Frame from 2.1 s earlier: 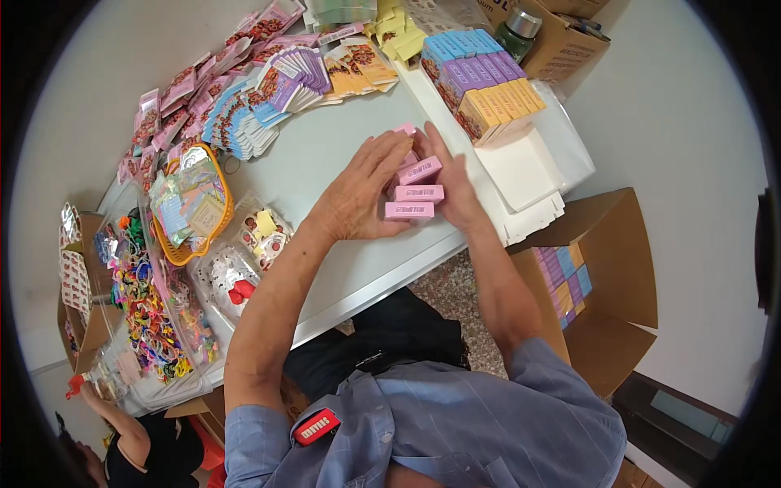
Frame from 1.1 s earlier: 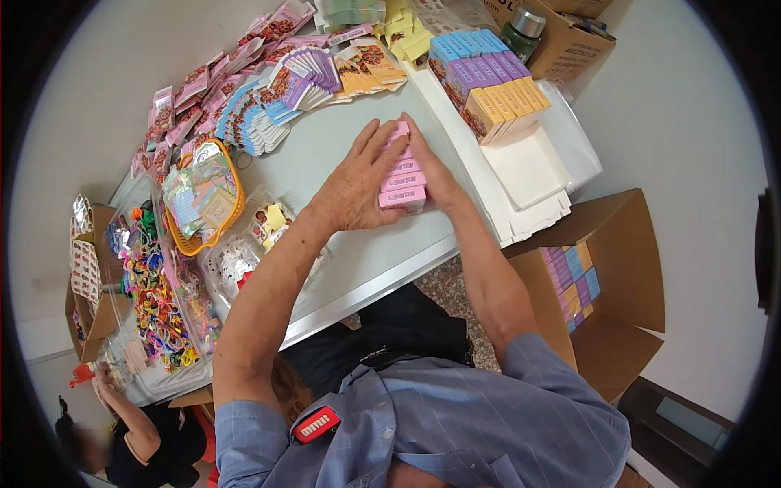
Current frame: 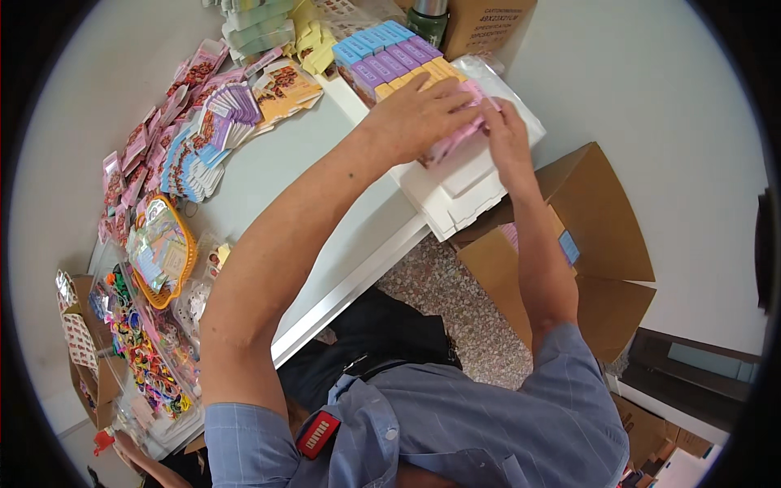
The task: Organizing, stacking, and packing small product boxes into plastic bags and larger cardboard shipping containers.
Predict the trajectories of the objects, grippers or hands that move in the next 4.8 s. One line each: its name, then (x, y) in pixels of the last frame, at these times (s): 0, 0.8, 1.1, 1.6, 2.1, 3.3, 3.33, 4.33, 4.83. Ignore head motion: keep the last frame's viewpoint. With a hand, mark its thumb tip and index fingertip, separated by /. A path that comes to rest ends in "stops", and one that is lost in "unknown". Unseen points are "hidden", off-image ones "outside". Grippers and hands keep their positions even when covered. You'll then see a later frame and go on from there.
stack of pink product boxes: (459, 122) (467, 106) (469, 108) (466, 109) (465, 109) (463, 109) (464, 110) (460, 112) (446, 121)
left hand: (425, 127)/(476, 110) (450, 143)/(458, 107) (453, 143)/(454, 106) (461, 140)/(453, 101) (466, 145)/(458, 105) (467, 144)/(461, 104) (467, 144)/(461, 104) (465, 146)/(459, 98) (383, 306)/(376, 296)
right hand: (486, 99)/(482, 99) (488, 117)/(483, 97) (474, 140)/(482, 89) (471, 138)/(477, 87) (466, 139)/(476, 86) (464, 138)/(476, 84) (464, 139)/(476, 84) (464, 138)/(474, 81) (472, 148)/(488, 94)

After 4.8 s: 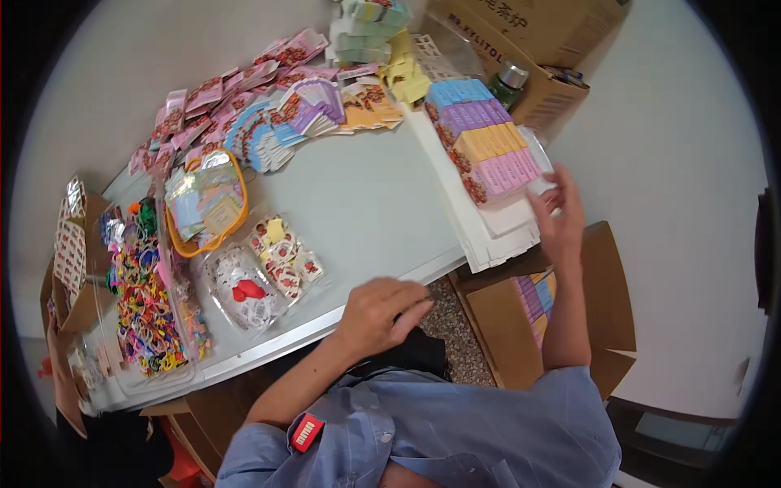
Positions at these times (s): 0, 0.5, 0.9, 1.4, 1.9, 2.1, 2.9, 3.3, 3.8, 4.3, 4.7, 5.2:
left hand: (430, 309)/(428, 298) (379, 311)/(378, 307) (381, 314)/(380, 309) (381, 314)/(380, 309) (371, 308)/(369, 302) (372, 310)/(370, 304) (377, 314)/(375, 306) (380, 318)/(378, 310) (384, 329)/(382, 320) (380, 331)/(379, 321) (364, 297)/(349, 265) (357, 294)/(357, 274)
right hand: (525, 204)/(548, 167) (379, 244)/(382, 236) (379, 244)/(382, 241) (379, 246)/(381, 243) (370, 244)/(373, 242) (372, 246)/(374, 246) (374, 247)/(376, 246) (377, 249)/(379, 248) (382, 252)/(386, 252) (379, 253)/(385, 254) (371, 247)/(378, 247) (365, 224)/(367, 219)

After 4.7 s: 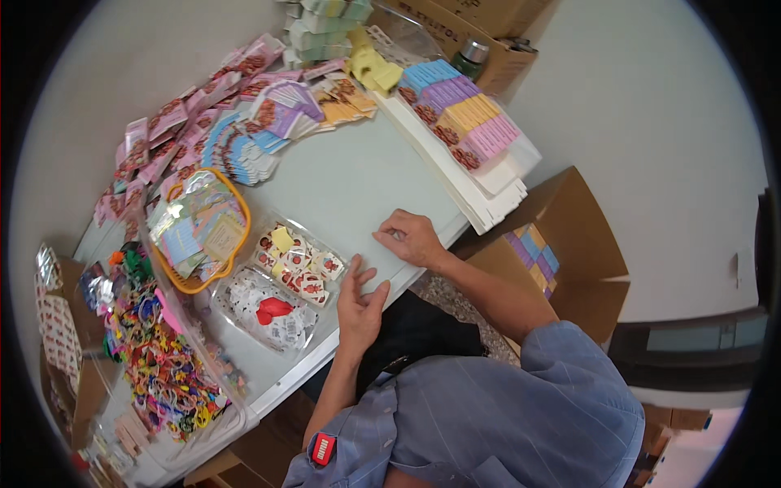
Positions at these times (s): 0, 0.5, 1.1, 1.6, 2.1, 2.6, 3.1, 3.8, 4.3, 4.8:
pink product box: hidden hidden (229, 79) (220, 84) (219, 91) (232, 75) (233, 88) (245, 76) stops
left hand: (387, 285)/(360, 258) (379, 283)/(371, 265) (402, 307)/(400, 293) (402, 316)/(401, 299) (407, 318)/(404, 306) (412, 310)/(409, 297) (409, 309)/(407, 298) (396, 299)/(394, 291) stops
right hand: (379, 235)/(385, 233) (368, 214)/(368, 209) (232, 83)/(251, 65) (220, 97)/(229, 80) (211, 103)/(219, 88) (235, 89)/(236, 71) (232, 99)/(241, 77) (351, 168)/(351, 169) stops

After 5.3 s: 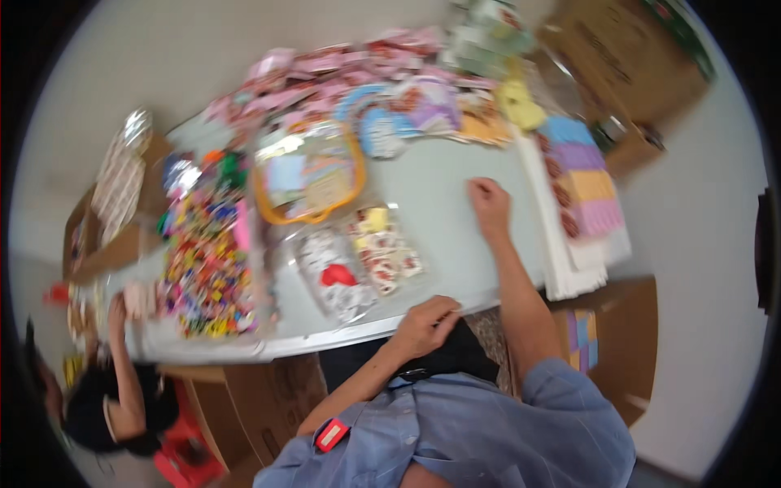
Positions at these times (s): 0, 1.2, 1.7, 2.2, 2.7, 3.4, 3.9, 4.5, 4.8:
left hand: (452, 313)/(453, 306) (458, 316)/(459, 308) (458, 316)/(460, 307) (457, 316)/(459, 307) (456, 316)/(458, 307) (454, 316)/(456, 309) (459, 317)/(460, 308) (367, 361)/(370, 354) (362, 356)/(369, 354)
right hand: (466, 185)/(466, 184) (470, 183)/(469, 184) (469, 184)/(468, 185) (467, 184)/(466, 186) (465, 185)/(465, 186) (463, 186)/(463, 187) (469, 182)/(469, 181) (286, 109)/(282, 109) (283, 103)/(273, 96)

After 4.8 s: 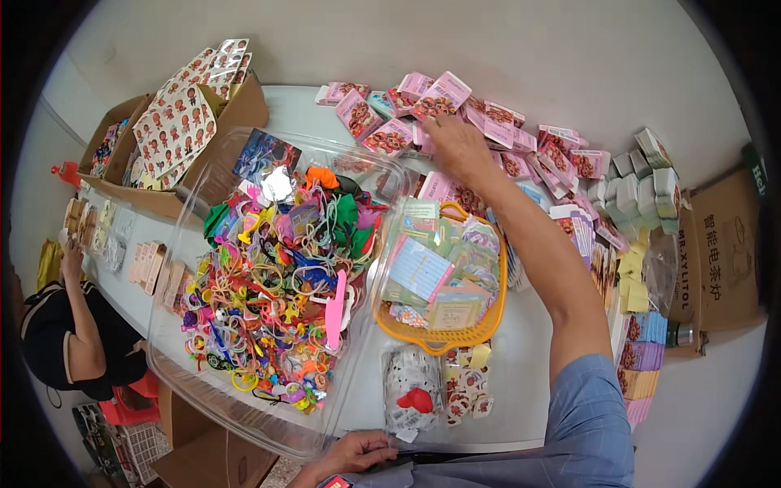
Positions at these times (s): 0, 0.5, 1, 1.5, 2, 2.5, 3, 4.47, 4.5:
teal product box: hidden (423, 144) (422, 146) (439, 144) (533, 203) (551, 313) (567, 349) (533, 380) (533, 380)
left hand: (391, 453)/(396, 451) (394, 454)/(401, 450) (393, 456)/(403, 450) (392, 454)/(401, 450) (367, 451)/(373, 442) (361, 439)/(361, 432) (398, 446)/(393, 435) (393, 433)/(388, 427) (393, 433)/(388, 427)
right hand: (434, 145)/(425, 128) (433, 142)/(437, 136) (428, 163)/(425, 132) (449, 158)/(462, 132) (539, 233)/(545, 186) (536, 335)/(577, 291) (545, 364)/(586, 331) (411, 121)/(394, 95) (411, 124)/(396, 97)

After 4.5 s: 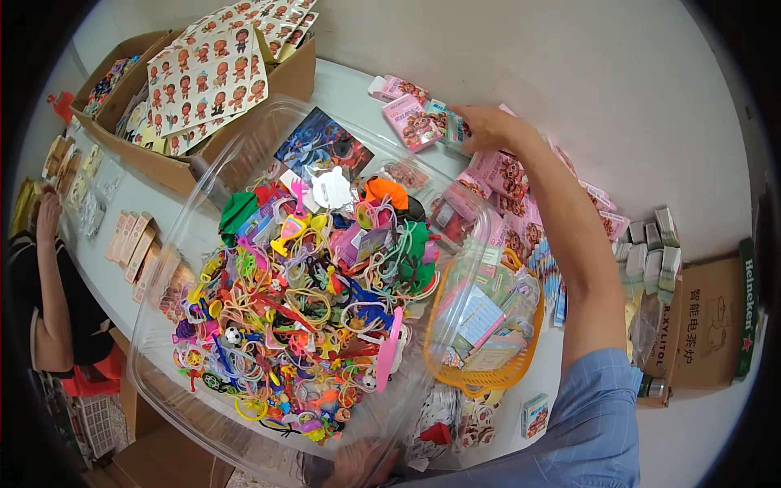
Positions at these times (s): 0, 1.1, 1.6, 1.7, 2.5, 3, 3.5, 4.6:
small bunch of teal product boxes: (448, 124) (434, 110) (431, 128) (431, 132) (612, 282) (562, 418) (539, 415) (548, 425)
left hand: (392, 457)/(386, 451) (389, 449)/(383, 441) (391, 459)/(384, 450) (387, 456)/(380, 448) (390, 449)/(390, 442) (378, 438)/(380, 428) (369, 421)/(373, 412) (289, 472)/(284, 466)
right hand: (465, 146)/(453, 112) (412, 111)/(462, 105) (414, 138)/(449, 118) (413, 143)/(446, 121) (605, 291)/(607, 250) (536, 436)/(573, 397) (517, 419)/(557, 379) outside

